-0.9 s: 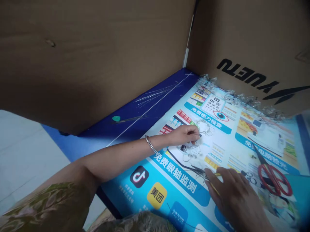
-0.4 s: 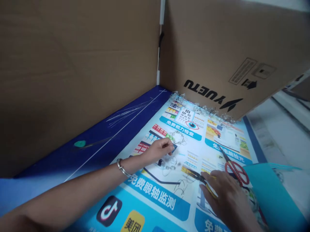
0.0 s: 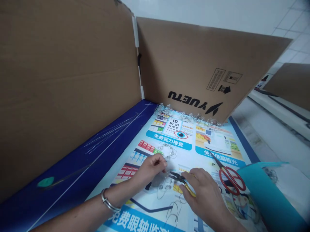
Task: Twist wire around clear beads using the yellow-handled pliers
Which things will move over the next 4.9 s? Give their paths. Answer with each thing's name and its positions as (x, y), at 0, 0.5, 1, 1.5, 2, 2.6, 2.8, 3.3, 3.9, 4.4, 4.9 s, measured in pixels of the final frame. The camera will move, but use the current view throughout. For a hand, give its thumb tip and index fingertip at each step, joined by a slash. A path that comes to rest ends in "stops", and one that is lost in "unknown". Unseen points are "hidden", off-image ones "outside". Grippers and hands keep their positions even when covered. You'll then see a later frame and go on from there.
yellow-handled pliers: (183, 180) (185, 179) (186, 181) (186, 181) (187, 182) (186, 182) (186, 182) (187, 183) stops
wire with clear beads: (164, 176) (169, 175) (168, 177) (168, 177) (169, 178) (169, 178) (169, 178) (169, 179) (170, 178) stops
left hand: (167, 163)/(164, 168) (175, 165)/(171, 170) (173, 166)/(168, 171) (174, 167)/(169, 171) (174, 168)/(169, 172) (173, 168)/(170, 172) (172, 168)/(169, 173) (172, 170)/(170, 174) (173, 168)/(171, 172) (173, 169)/(172, 171) (174, 171)/(173, 173)
right hand: (185, 184)/(183, 175) (188, 183)/(186, 176) (188, 185)/(185, 178) (188, 185)/(185, 178) (188, 187)/(186, 179) (188, 187)/(186, 180) (188, 187)/(186, 179) (188, 188)/(186, 183) (191, 186)/(190, 182) stops

